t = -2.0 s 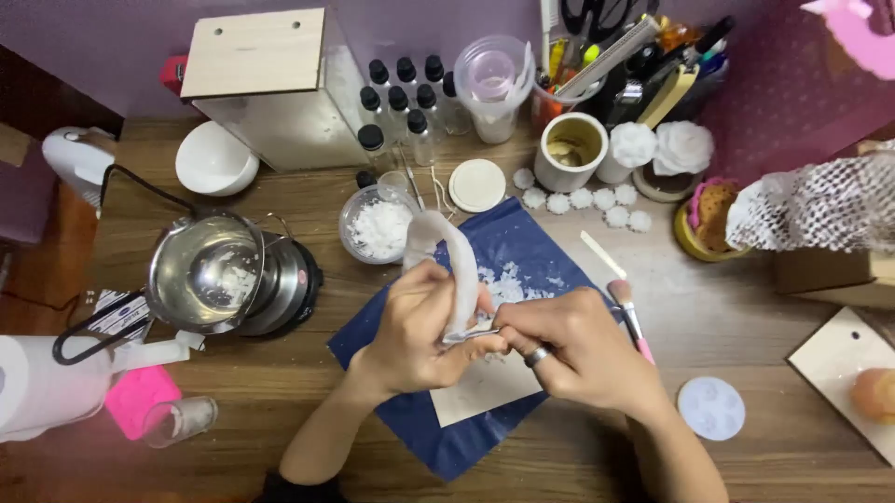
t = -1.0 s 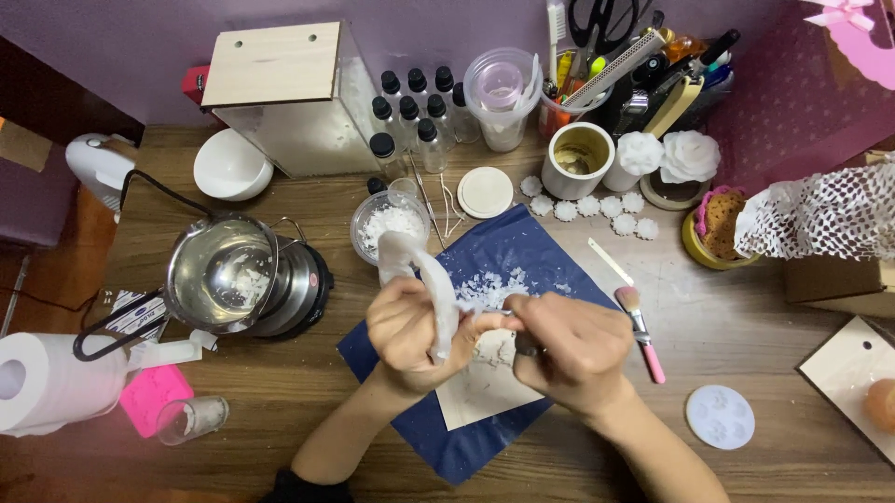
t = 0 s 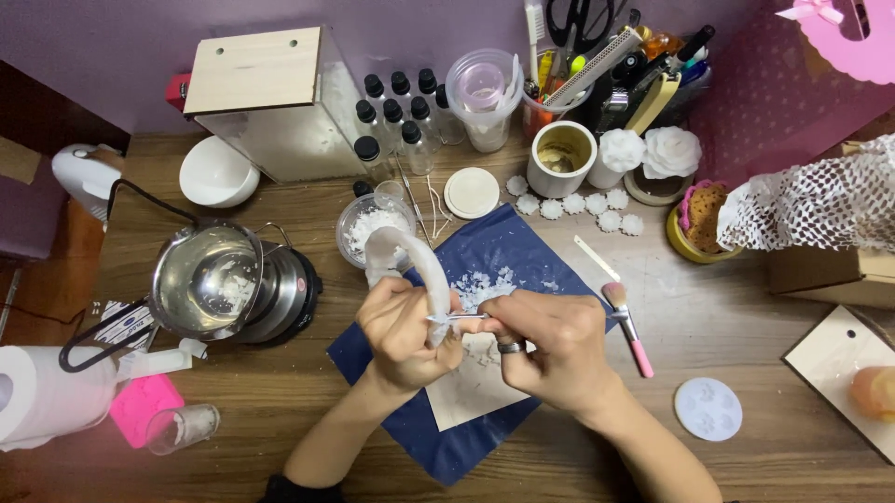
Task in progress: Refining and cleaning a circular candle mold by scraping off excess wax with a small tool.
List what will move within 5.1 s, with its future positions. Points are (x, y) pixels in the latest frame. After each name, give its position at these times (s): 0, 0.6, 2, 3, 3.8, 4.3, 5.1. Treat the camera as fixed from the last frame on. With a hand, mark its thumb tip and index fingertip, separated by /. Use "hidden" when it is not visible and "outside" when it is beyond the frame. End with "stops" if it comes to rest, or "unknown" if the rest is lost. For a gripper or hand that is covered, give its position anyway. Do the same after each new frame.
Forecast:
translucent white wax ring: (420, 275) (412, 267) (445, 276) (433, 286) (436, 273) (434, 264) (423, 272)
thin double-ended metal spatula: (527, 316) (568, 302) (549, 335) (531, 342) (530, 334) (521, 345) (535, 336)
left hand: (467, 321)/(456, 312) (479, 319)/(460, 300) (481, 347)/(482, 307) (486, 375)/(449, 341) (488, 359)/(468, 306) (490, 363)/(487, 287) (481, 361)/(464, 320)
right hand: (480, 315)/(485, 333) (512, 294)/(517, 308) (510, 338)/(515, 347) (519, 345)/(493, 353) (497, 338)/(500, 350) (487, 351)/(491, 365) (512, 327)/(492, 333)

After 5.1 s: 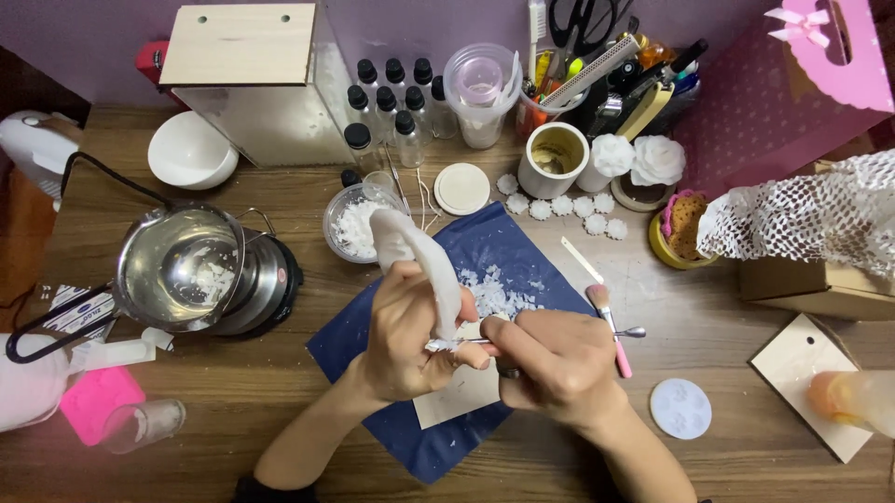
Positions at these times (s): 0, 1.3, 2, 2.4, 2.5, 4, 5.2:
thin double-ended metal spatula: (537, 338) (515, 318) (496, 324) (496, 327) (496, 327) (590, 323) (544, 337)
left hand: (486, 363)/(464, 320) (489, 338)/(463, 306) (484, 322)/(453, 312) (481, 336)/(454, 314) (481, 340)/(452, 313) (493, 326)/(475, 296) (492, 373)/(466, 313)
right hand: (515, 329)/(492, 334) (468, 321)/(469, 343) (452, 312)/(446, 343) (457, 318)/(452, 349) (456, 320)/(452, 350) (531, 314)/(525, 312) (494, 346)/(492, 343)

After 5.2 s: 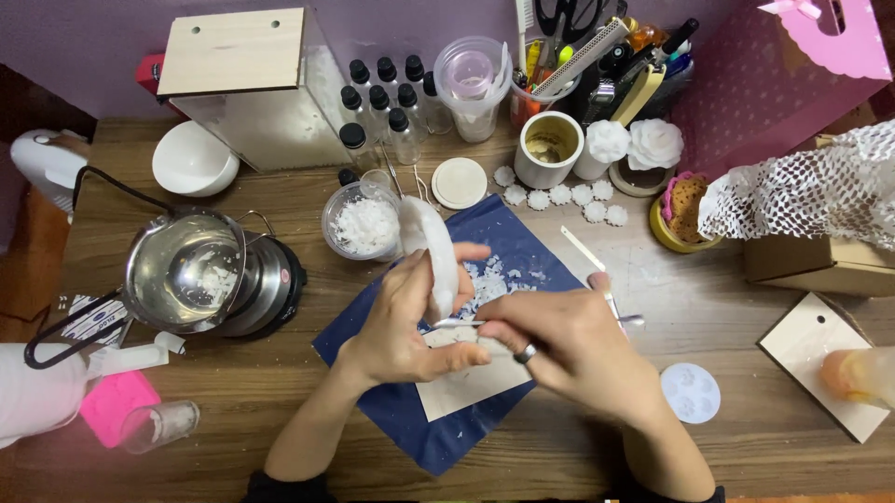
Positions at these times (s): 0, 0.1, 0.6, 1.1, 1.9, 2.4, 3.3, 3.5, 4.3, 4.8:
translucent white wax ring: (434, 256) (433, 260) (423, 265) (412, 270) (424, 271) (422, 278) (421, 270) (424, 267) (427, 263) (442, 282)
thin double-ended metal spatula: (537, 321) (525, 331) (533, 336) (527, 330) (517, 339) (526, 334) (601, 323) (611, 326) (562, 337) (554, 337)
left hand: (485, 358)/(460, 302) (479, 343)/(473, 279) (484, 373)/(465, 276) (473, 363)/(444, 304) (476, 391)/(447, 319) (471, 359)/(447, 324) (465, 311)/(461, 300) (474, 317)/(471, 285) (492, 347)/(476, 278) (470, 340)/(463, 329)
right hand: (488, 332)/(486, 329) (481, 340)/(474, 335) (541, 369)/(467, 329) (522, 347)/(470, 327) (476, 351)/(457, 346) (520, 355)/(465, 334) (537, 322)/(522, 309) (555, 321)/(536, 306) (509, 342)/(500, 328) (526, 347)/(489, 325)

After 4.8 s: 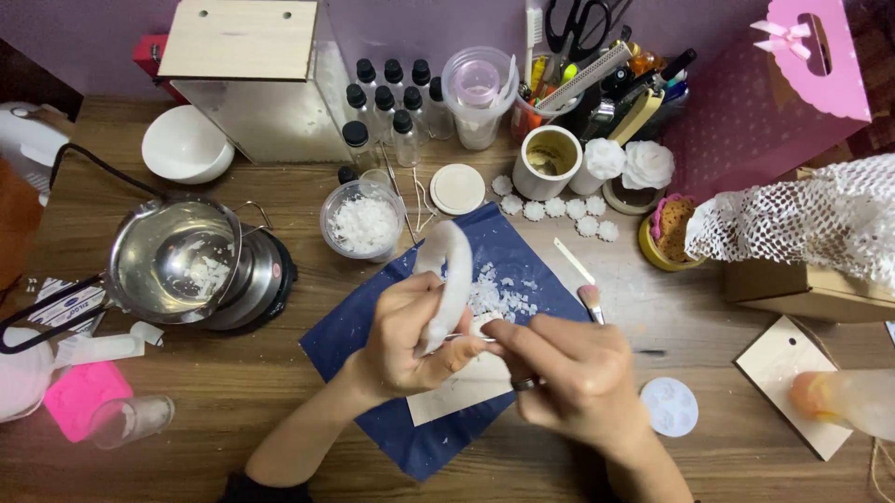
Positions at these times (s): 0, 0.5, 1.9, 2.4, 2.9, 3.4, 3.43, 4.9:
translucent white wax ring: (449, 284) (438, 287) (424, 278) (419, 270) (468, 280) (463, 262) (459, 261) (429, 283)
thin double-ended metal spatula: (555, 344) (541, 347) (486, 338) (486, 325) (534, 327) (585, 308) (584, 307) (533, 349)
left hand: (477, 342)/(466, 332) (470, 343)/(461, 330) (468, 335)/(446, 327) (475, 335)/(442, 322) (489, 349)/(462, 333) (491, 313)/(466, 301) (489, 313)/(466, 297) (492, 391)/(469, 309)
right hand: (526, 352)/(492, 329) (524, 342)/(488, 333) (447, 341)/(454, 373) (456, 331)/(457, 363) (483, 322)/(477, 303) (516, 308)/(521, 297) (516, 309)/(520, 296) (513, 349)/(493, 353)

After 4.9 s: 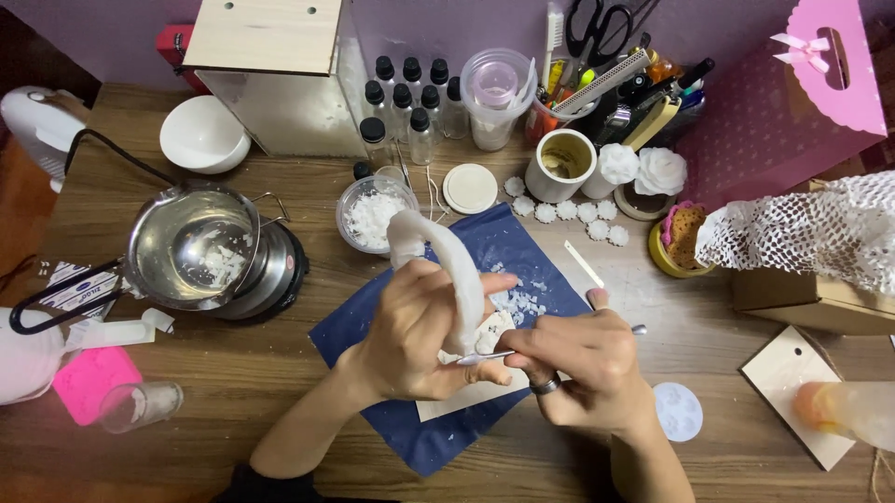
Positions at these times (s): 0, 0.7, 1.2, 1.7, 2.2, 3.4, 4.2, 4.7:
thin double-ended metal spatula: (548, 345) (554, 342) (540, 321) (549, 332) (544, 318) (555, 337) (549, 338) (536, 321)
left hand: (509, 384)/(486, 304) (469, 382)/(481, 325) (473, 355)/(472, 312) (510, 354)/(490, 302) (494, 318)/(455, 327) (506, 363)/(487, 286) (499, 364)/(476, 325) (493, 335)/(492, 320)
right hand: (529, 345)/(508, 349) (532, 346)/(508, 350) (512, 330)/(486, 329) (531, 336)/(508, 343) (508, 316)/(494, 319) (528, 333)/(504, 334) (519, 334)/(498, 329) (523, 322)/(491, 317)

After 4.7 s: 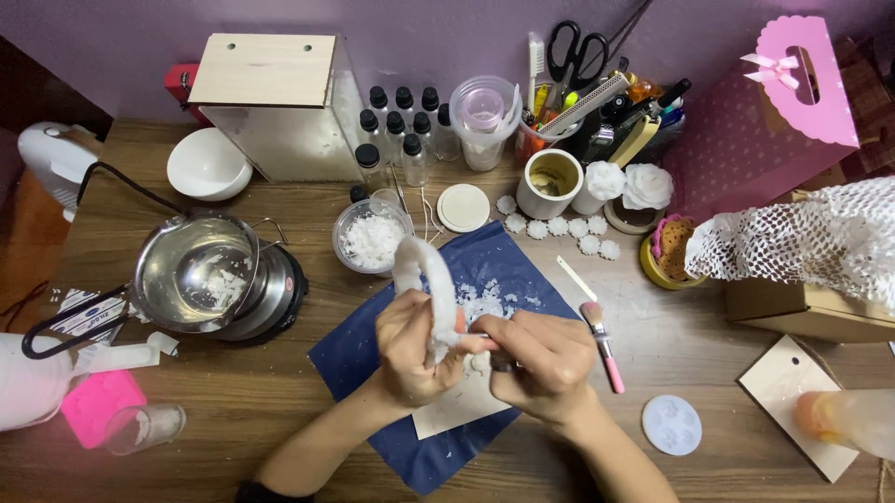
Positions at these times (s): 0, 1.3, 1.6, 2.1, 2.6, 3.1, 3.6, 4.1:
translucent white wax ring: (432, 293) (455, 270) (454, 279) (448, 283) (443, 285) (438, 259) (419, 272) (458, 277)
thin double-ended metal spatula: (523, 334) (544, 338) (554, 341) (539, 352) (530, 338) (570, 323) stops
left hand: (481, 349)/(482, 334) (491, 341)/(477, 232) (496, 360)/(500, 313) (491, 385)/(471, 312) (469, 363)/(452, 318) (484, 326)/(460, 281) (467, 313)/(454, 288) (484, 328)/(489, 289)
right hand: (511, 336)/(479, 332) (517, 337)/(518, 346) (527, 341)/(530, 358) (514, 352)/(503, 361) (501, 342)/(484, 338) (518, 312)/(516, 318) (508, 320)/(521, 316) (519, 325)/(525, 316)

